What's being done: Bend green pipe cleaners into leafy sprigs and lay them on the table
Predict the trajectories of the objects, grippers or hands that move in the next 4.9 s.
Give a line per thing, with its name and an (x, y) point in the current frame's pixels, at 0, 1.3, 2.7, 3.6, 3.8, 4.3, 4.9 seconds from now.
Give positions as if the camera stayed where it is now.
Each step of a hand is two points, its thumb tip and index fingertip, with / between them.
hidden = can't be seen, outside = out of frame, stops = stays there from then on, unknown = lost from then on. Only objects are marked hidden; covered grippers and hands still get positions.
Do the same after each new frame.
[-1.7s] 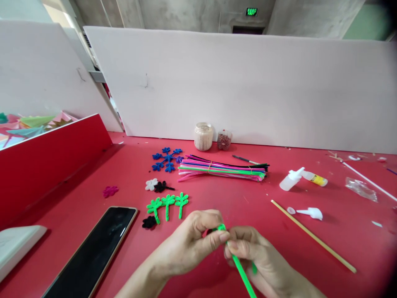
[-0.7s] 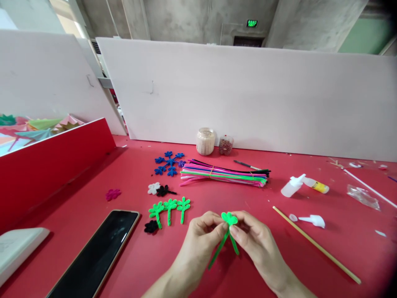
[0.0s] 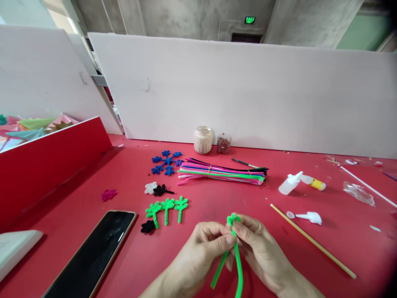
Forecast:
green pipe cleaner sprig: (233, 235) (231, 233) (225, 234) (224, 234) (224, 234) (227, 233) (230, 234)
left hand: (235, 235)/(237, 247) (225, 222)/(225, 234) (229, 224)/(227, 232) (231, 228)/(231, 237) (230, 228)/(231, 234) (226, 220)/(226, 237) (226, 220)/(229, 243)
right hand: (233, 225)/(234, 232) (231, 225)/(232, 237) (232, 222)/(236, 236) (233, 219)/(236, 233) (233, 221)/(235, 234) (235, 214)/(236, 227) (235, 219)/(237, 230)

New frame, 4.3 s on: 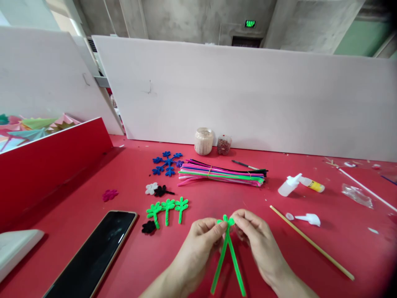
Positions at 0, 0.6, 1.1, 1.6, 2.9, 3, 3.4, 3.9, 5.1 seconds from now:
green pipe cleaner sprig: (227, 233) (231, 235) (223, 228) (226, 222) (228, 224) (230, 225) (231, 226) (230, 226) (227, 226)
left hand: (227, 221)/(227, 237) (226, 221)/(229, 243) (225, 220)/(228, 229) (228, 224)/(226, 232) (229, 226)/(225, 240) (230, 227)/(226, 241) (232, 229)/(228, 242) (223, 238)/(233, 246) (232, 228)/(232, 235)
right hand: (235, 215)/(236, 227) (235, 219)/(237, 230) (227, 232)/(232, 246) (230, 233)/(236, 244) (232, 228)/(232, 236) (232, 229)/(229, 233) (232, 229)/(230, 235) (231, 233)/(230, 239) (233, 229)/(229, 214)

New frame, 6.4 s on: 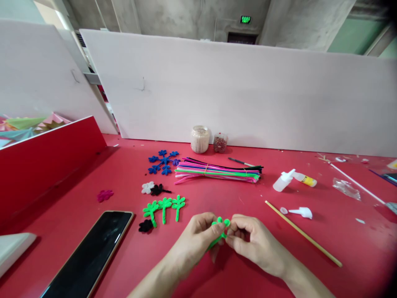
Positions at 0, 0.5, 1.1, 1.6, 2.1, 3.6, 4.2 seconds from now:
green pipe cleaner sprig: (222, 233) (223, 233) (223, 225) stops
right hand: (228, 239)/(235, 246) (228, 238)/(236, 246) (229, 238)/(235, 247) (236, 236)/(237, 245) (228, 236)/(239, 245) (231, 218)/(235, 233) (229, 220)/(231, 233)

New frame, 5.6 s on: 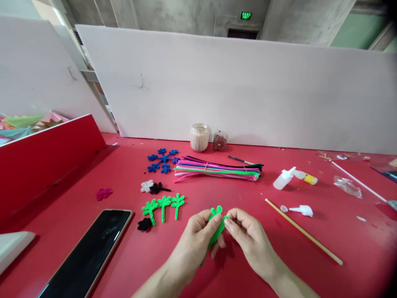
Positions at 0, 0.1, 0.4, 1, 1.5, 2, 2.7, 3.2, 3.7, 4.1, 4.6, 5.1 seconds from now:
green pipe cleaner sprig: (220, 225) (220, 224) (221, 222) (221, 219) (222, 225) (222, 219) (221, 217) (222, 219) (221, 216) (221, 216) (224, 219) (223, 220)
left hand: (222, 212)/(225, 231) (223, 214)/(223, 231) (226, 215)/(223, 232) (228, 221)/(223, 235) (221, 220)/(223, 230) (227, 221)/(225, 231) (225, 220)/(225, 229) (226, 221)/(225, 231) (227, 221)/(226, 232) (228, 221)/(229, 230) (229, 223)/(230, 231) (225, 221)/(224, 234)
right hand: (227, 219)/(228, 232) (226, 220)/(230, 232) (227, 221)/(229, 232) (230, 219)/(232, 232) (230, 217)/(235, 231) (231, 218)/(232, 231) (229, 220)/(230, 234) (231, 219)/(229, 229) (228, 225)/(228, 232) (229, 222)/(228, 229) (230, 221)/(239, 237) (233, 217)/(238, 232)

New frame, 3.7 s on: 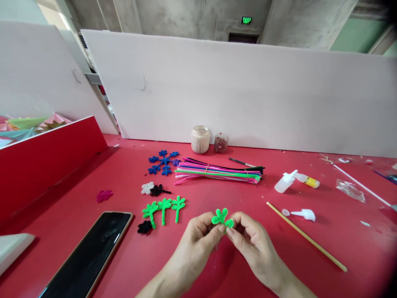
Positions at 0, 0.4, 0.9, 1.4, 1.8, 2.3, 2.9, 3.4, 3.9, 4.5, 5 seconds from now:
right hand: (230, 229)/(229, 236) (230, 226)/(230, 233) (232, 224)/(241, 241) (235, 221)/(240, 236) (232, 228)/(242, 241) (231, 234)/(224, 232) (234, 230)/(229, 229) (234, 234)/(229, 228) (235, 233)/(230, 228) (239, 229)/(235, 219) (234, 232)/(225, 228)

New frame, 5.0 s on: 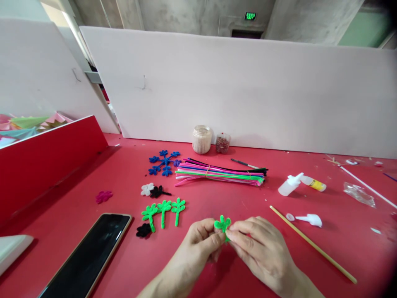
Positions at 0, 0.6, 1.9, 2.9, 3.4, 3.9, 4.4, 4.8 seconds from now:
green pipe cleaner sprig: (223, 227) (224, 226) (228, 232) (228, 231) (235, 241) (226, 225) (222, 227) (222, 224)
left hand: (228, 232)/(226, 242) (228, 232)/(227, 244) (228, 238)/(224, 253) (232, 237)/(223, 253) (233, 248)/(231, 266) (227, 228)/(226, 244) stops
right hand: (235, 239)/(226, 235) (239, 241)/(228, 236) (237, 242)/(232, 246) (241, 247)/(230, 238) (234, 249)/(239, 257) (231, 215)/(228, 225) (224, 218)/(228, 230) (228, 228)/(234, 240)

